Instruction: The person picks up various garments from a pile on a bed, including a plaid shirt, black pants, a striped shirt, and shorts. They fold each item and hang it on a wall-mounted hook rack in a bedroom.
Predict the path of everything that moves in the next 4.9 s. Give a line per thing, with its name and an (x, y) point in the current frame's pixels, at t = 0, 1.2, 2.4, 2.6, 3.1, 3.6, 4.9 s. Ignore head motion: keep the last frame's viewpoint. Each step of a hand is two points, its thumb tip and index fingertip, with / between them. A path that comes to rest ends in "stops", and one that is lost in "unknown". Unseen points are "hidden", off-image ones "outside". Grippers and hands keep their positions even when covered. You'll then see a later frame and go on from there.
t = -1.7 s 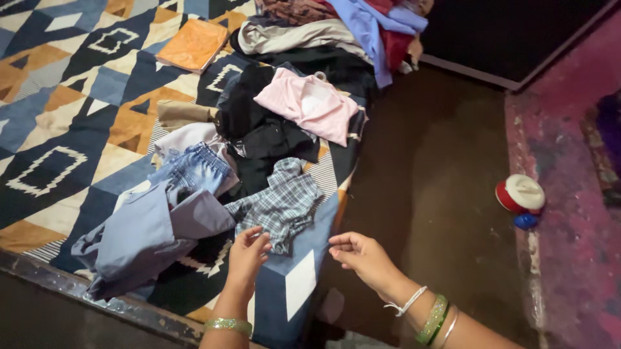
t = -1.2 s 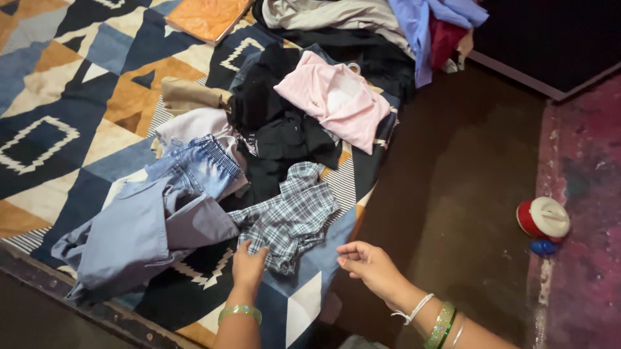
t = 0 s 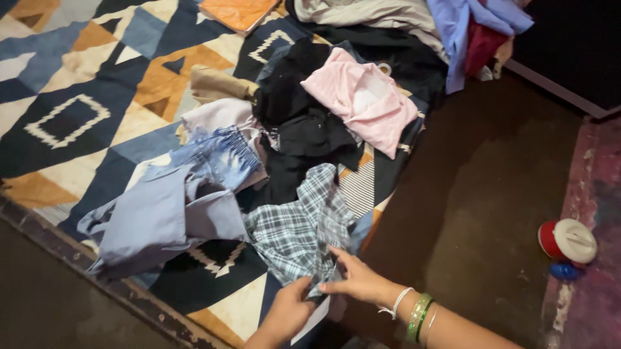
plaid shirt: (301, 231) (334, 314) hidden hidden hidden hidden hidden
left hand: (314, 302)/(317, 281) (263, 294)/(259, 286) outside outside outside unknown
right hand: (322, 287)/(330, 246) (384, 305)/(372, 279) outside outside outside unknown

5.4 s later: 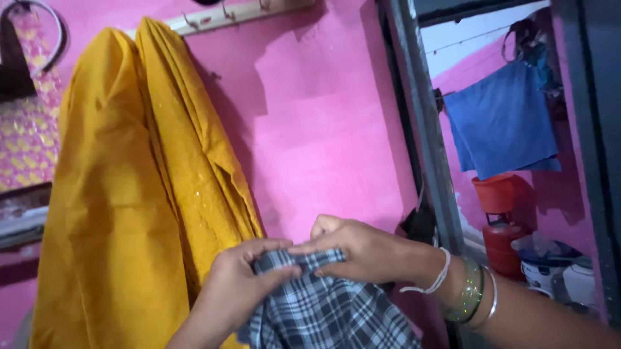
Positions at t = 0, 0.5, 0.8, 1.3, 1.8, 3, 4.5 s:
plaid shirt: (325, 310) (345, 220) (329, 192) (308, 161) (292, 158) (265, 161) (265, 77)
left hand: (297, 272)/(293, 249) (295, 181)/(293, 162) (279, 142)/(277, 129) (270, 99)/(277, 92) (255, 86)/(257, 81) (249, 93)/(242, 97) (286, 173)/(259, 166)
right hand: (320, 277)/(288, 255) (327, 173)/(305, 162) (307, 144)/(289, 126) (303, 98)/(285, 89) (286, 78)/(274, 68) (262, 100)/(254, 94) (295, 180)/(302, 154)

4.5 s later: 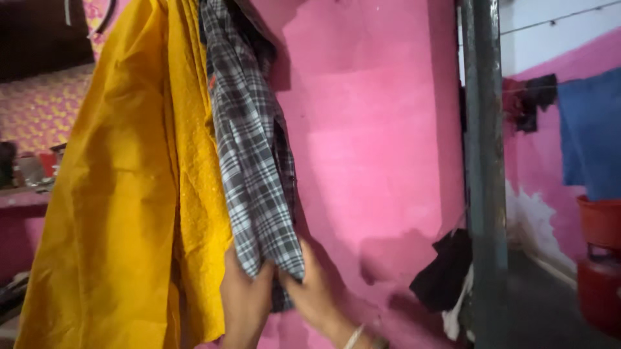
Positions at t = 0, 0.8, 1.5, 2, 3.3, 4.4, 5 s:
plaid shirt: (252, 155) (263, 203) hidden hidden hidden hidden hidden
left hand: (269, 264)/(246, 246) outside unknown
right hand: (280, 268)/(295, 231) outside unknown

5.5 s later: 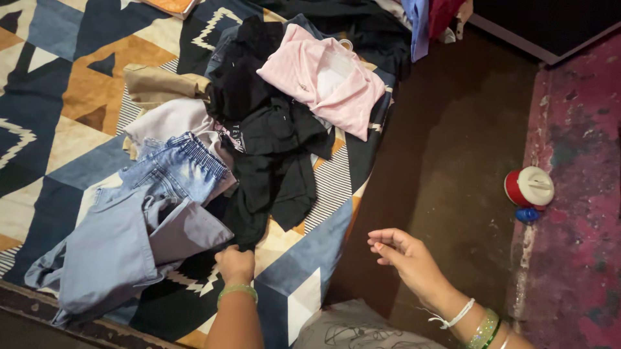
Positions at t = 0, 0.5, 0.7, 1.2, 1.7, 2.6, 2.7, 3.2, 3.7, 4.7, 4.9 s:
black pants: (275, 186) (289, 178) (307, 190) (345, 219) (420, 281) (454, 283) (468, 288) outside outside outside outside
left hand: (246, 251)/(237, 244) (321, 232)/(322, 227) (364, 245)/(368, 239) (466, 277)/(480, 271) (499, 291)/(486, 267) (591, 294)/(563, 270) (605, 317)/(579, 290) outside outside outside outside
right hand: (378, 245)/(370, 237) (372, 254)/(363, 240) (381, 260)/(376, 231) (403, 271)/(408, 236) (458, 295)/(470, 283) (546, 319)/(580, 282) (553, 330)/(576, 301) outside outside unknown

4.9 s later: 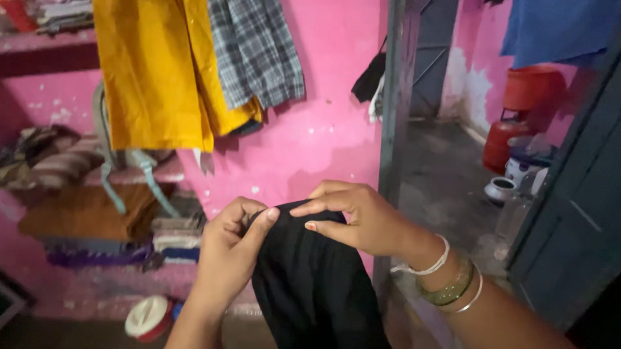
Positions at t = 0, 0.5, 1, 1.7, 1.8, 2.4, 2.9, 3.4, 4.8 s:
black pants: (315, 286) (288, 153) (316, 52) outside outside outside outside outside outside
left hand: (272, 216)/(270, 225) (279, 112)/(269, 81) (307, 23)/(312, 7) outside outside outside outside outside outside
right hand: (311, 231)/(296, 215) (292, 113)/(279, 100) (324, 24)/(314, 11) outside outside outside outside outside outside

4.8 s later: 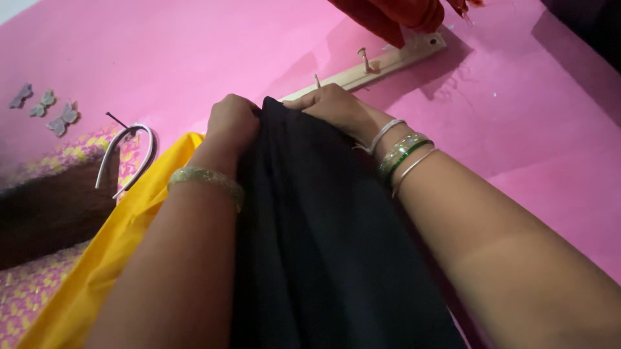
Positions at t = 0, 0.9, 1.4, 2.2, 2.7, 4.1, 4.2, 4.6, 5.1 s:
black pants: (325, 242) (320, 268) (280, 296) (200, 288) outside hidden hidden hidden hidden
left hand: (256, 116)/(259, 114) (288, 128)/(250, 128) (271, 187)/(212, 163) outside outside unknown
right hand: (292, 117)/(284, 110) (296, 131)/(285, 138) (288, 190)/(264, 190) outside/(264, 341) outside unknown

